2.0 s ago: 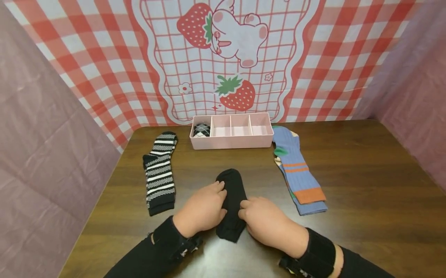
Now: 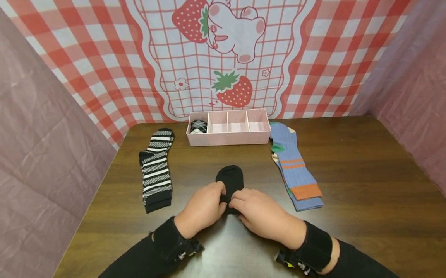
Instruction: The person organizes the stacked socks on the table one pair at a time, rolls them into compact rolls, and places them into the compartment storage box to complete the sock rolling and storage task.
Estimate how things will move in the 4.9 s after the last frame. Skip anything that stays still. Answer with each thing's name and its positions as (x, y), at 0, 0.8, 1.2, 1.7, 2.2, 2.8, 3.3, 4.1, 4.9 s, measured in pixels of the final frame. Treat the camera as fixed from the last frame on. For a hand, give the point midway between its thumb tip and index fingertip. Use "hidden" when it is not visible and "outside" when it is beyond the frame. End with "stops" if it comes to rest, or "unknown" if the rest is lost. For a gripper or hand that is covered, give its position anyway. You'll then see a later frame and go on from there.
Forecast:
black socks: (230, 190) (231, 190) (234, 190) (229, 195) (231, 194) (235, 203) stops
left hand: (229, 199) (231, 209) (229, 204) (230, 201) (229, 201) (237, 212) (235, 204) (237, 206) (237, 202)
right hand: (238, 211) (239, 207) (239, 203) (236, 203) (237, 206) (241, 203) stops

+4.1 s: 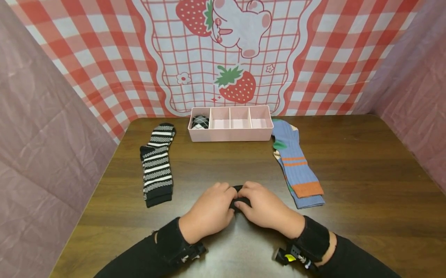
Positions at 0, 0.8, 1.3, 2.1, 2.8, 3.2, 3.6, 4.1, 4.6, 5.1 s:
black socks: (238, 200) (240, 200) (236, 204) (238, 203) (237, 200) (236, 202) (241, 210) (242, 208) stops
left hand: (238, 203) (238, 199) (234, 198) (235, 204) (234, 201) (235, 200) (239, 207) (238, 210) (237, 206) (216, 157)

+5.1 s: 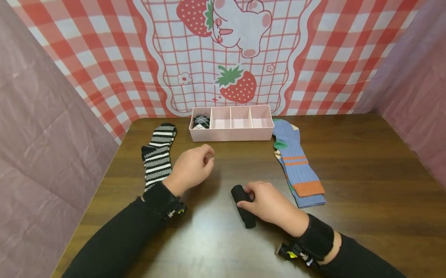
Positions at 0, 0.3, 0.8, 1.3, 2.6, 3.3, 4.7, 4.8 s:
black socks: (243, 206) (244, 207) (243, 206) (244, 205) (243, 203) (221, 144) hidden hidden
left hand: (217, 157) (205, 134) (198, 114) stops
right hand: (245, 200) (245, 200) (245, 201) (245, 201) (243, 196) (225, 140) (219, 126) (218, 127)

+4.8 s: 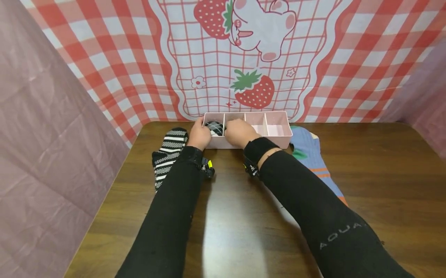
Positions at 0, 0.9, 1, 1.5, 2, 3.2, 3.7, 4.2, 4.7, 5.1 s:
blue socks with orange stripes: (317, 166) (317, 166) (317, 166) (317, 166) (317, 166) (317, 166) (317, 166) (317, 166) (343, 182) (338, 181)
left hand: (209, 121) (209, 122) (209, 122) (228, 119) (242, 156) (236, 187) (241, 192) (280, 179) (312, 165) (313, 172)
right hand: (232, 133) (227, 136) (228, 136) (236, 139) (233, 175) (290, 174) (305, 185) (307, 186) (313, 186) (314, 190)

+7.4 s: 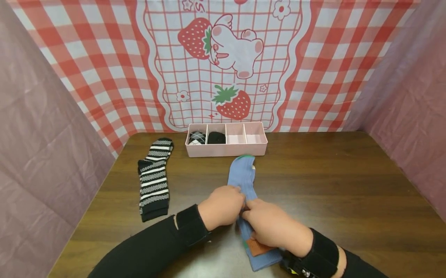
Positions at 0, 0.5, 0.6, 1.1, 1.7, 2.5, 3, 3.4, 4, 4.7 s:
blue socks with orange stripes: (247, 207) (230, 208) (228, 208) (223, 207) (223, 208) (223, 206) (223, 205) (223, 203) stops
left hand: (244, 206) (230, 205) (228, 204) (224, 204) (232, 257) (235, 251) (231, 240) (230, 230) (228, 237) (228, 225)
right hand: (251, 227) (234, 228) (232, 228) (224, 227) (241, 251) (248, 244) (245, 245) (240, 235) (240, 225) (236, 232)

